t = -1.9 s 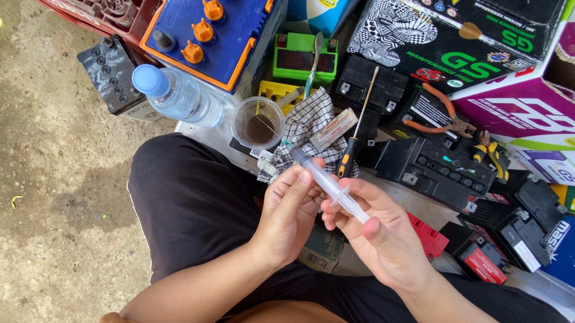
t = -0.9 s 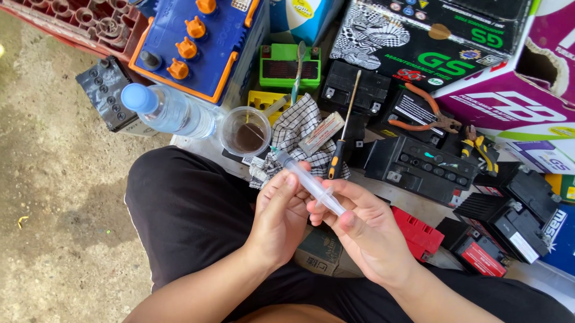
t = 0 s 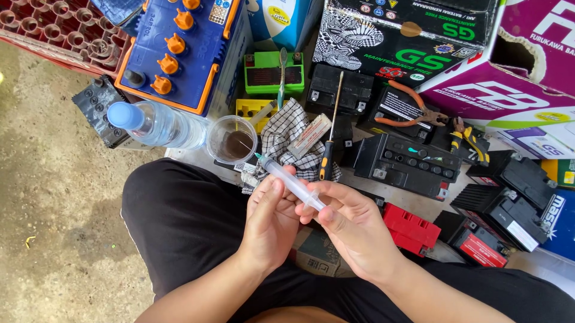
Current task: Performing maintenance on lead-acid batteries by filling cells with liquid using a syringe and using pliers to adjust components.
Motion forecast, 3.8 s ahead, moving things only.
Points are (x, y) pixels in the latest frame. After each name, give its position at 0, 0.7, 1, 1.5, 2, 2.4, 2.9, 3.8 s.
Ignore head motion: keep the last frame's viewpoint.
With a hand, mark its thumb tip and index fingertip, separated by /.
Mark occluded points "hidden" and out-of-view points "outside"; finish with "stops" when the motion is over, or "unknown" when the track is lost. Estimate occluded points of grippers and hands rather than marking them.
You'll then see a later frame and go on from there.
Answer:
clear plastic syringe with needle: (289, 182) (291, 173) (380, 155) (523, 155) (502, 152) (472, 147) (468, 147) (485, 149)
left hand: (276, 183)/(294, 170) (281, 179)/(296, 162) (318, 205)/(338, 180) (345, 226)/(362, 211) (340, 216)/(357, 199) (354, 200)/(366, 184) (402, 142)/(424, 122) (406, 149)/(415, 127)
right hand: (324, 216)/(311, 190) (313, 218)/(314, 178) (396, 183)/(405, 150) outside/(554, 125) (534, 142)/(521, 119) (485, 144)/(485, 124) (474, 143)/(471, 118) (505, 143)/(509, 123)

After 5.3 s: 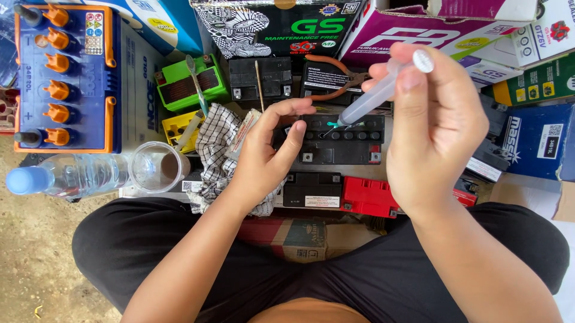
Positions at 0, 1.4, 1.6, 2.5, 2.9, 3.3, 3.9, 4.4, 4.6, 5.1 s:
clear plastic syringe with needle: (377, 95) (349, 106) (348, 105) (349, 98) (350, 97) (351, 97) (352, 97) (353, 101) stops
left hand: (304, 127)/(307, 105) (304, 121)/(312, 101) (317, 118)/(336, 94) (336, 126)/(352, 105) (339, 125)/(353, 103) (340, 125)/(353, 106) (342, 126)/(355, 106) (341, 128)/(353, 113) (342, 129)/(353, 112) (341, 129)/(350, 117)
right hand: (406, 74)/(400, 48) (363, 94)/(366, 71) (360, 92)/(363, 65) (357, 84)/(357, 67) (360, 83)/(361, 65) (362, 81)/(363, 63) (364, 79)/(365, 64) (360, 86)/(365, 66) stops

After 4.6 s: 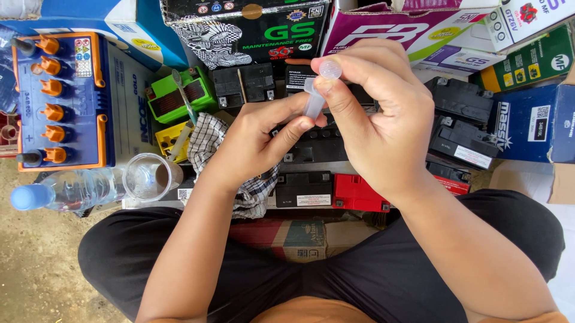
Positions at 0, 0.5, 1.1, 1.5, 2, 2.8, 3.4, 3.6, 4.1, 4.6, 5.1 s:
clear plastic syringe with needle: (316, 97) (316, 98) (315, 100) (312, 101) (308, 103) (309, 104) (311, 102) (312, 102) (322, 98) (328, 133) (173, 219)
left hand: (312, 124)/(322, 108) (312, 125)/(320, 113) (311, 127)/(319, 113) (310, 129)/(317, 115) (307, 129)/(313, 109) (306, 129)/(310, 112) (308, 128)/(316, 111) (308, 129)/(316, 109) (309, 128)/(312, 104) (293, 204)/(307, 185) (153, 221)/(177, 207)
right hand: (317, 82)/(319, 66) (316, 85)/(318, 66) (315, 86)/(315, 68) (313, 87)/(313, 69) (309, 94)/(308, 72) (309, 91)/(308, 73) (313, 86)/(310, 69) (314, 84)/(311, 71) (332, 86)/(332, 66) (385, 143)/(392, 104) (207, 256)/(193, 206)

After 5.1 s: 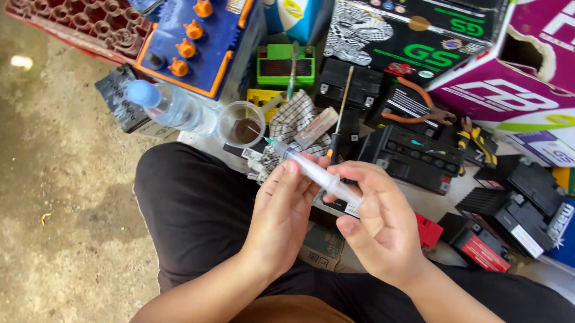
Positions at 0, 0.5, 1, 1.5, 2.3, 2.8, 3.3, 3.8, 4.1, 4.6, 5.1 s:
clear plastic syringe with needle: (314, 173) (290, 180) (289, 178) (289, 177) (302, 170) (558, 144) (548, 148) (558, 146) (526, 144) (493, 142) (491, 140)
left hand: (290, 166)/(314, 164) (273, 171)/(300, 170) (273, 172)/(297, 170) (275, 174)/(298, 169) (286, 170)/(310, 163) (384, 248)/(397, 235) (422, 156)/(435, 141) (434, 128)/(444, 115) (443, 133)/(453, 120) (457, 165)/(478, 135) (456, 163)/(482, 133)
right hand: (341, 221)/(346, 170) (321, 221)/(302, 181) (316, 215)/(305, 186) (316, 212)/(306, 186) (319, 213)/(314, 173) outside outside/(574, 110) outside (554, 136)/(547, 101) (511, 139)/(506, 106) (515, 133)/(502, 111)

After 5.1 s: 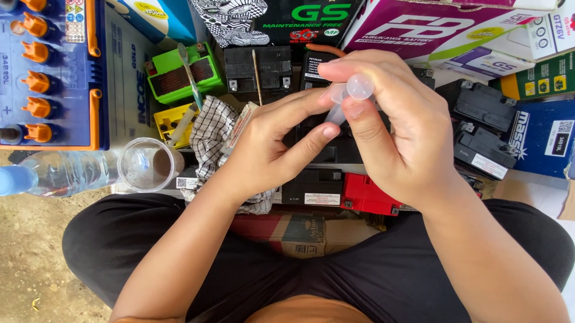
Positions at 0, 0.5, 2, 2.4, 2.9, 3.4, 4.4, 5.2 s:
clear plastic syringe with needle: (342, 104) (350, 102) (414, 116) (227, 191) (192, 205) (192, 203) (447, 68) (428, 74)
left hand: (332, 134)/(339, 96) (341, 127)/(347, 104) (321, 200)/(318, 178) (206, 193)/(231, 170) (174, 201)/(200, 187) (176, 202)/(207, 187) (320, 124)/(334, 108) (304, 135)/(308, 128)
right hand: (346, 96)/(330, 73) (353, 94)/(337, 72) (355, 147)/(375, 116) (246, 216)/(241, 180) (227, 231)/(207, 203) (226, 231)/(214, 206) (437, 96)/(457, 49) (418, 98)/(430, 57)

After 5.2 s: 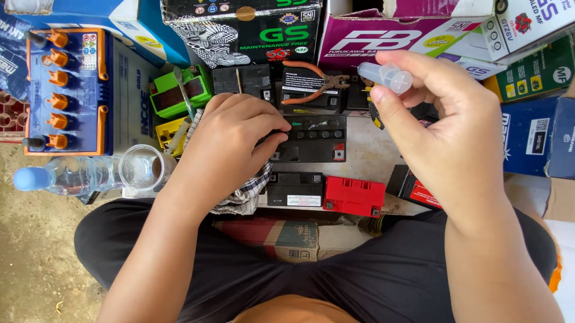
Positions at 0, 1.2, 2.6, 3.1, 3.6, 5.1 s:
clear plastic syringe with needle: (382, 75) (377, 88) (329, 90) (262, 112) (255, 120) (270, 139)
yellow and black pliers: (373, 104) (373, 104) (373, 104) (373, 96) (373, 89) (350, 143)
left hand: (281, 137)/(284, 130) (282, 132)/(283, 94) (283, 101)/(303, 83) (254, 108)/(271, 97) (254, 120)/(267, 106) (270, 139)/(281, 121)
right hand: (376, 97)/(381, 60) (375, 99)/(381, 63) (330, 137)/(333, 108) (337, 138)/(334, 96) (376, 118)/(391, 77) (361, 167)/(338, 125)

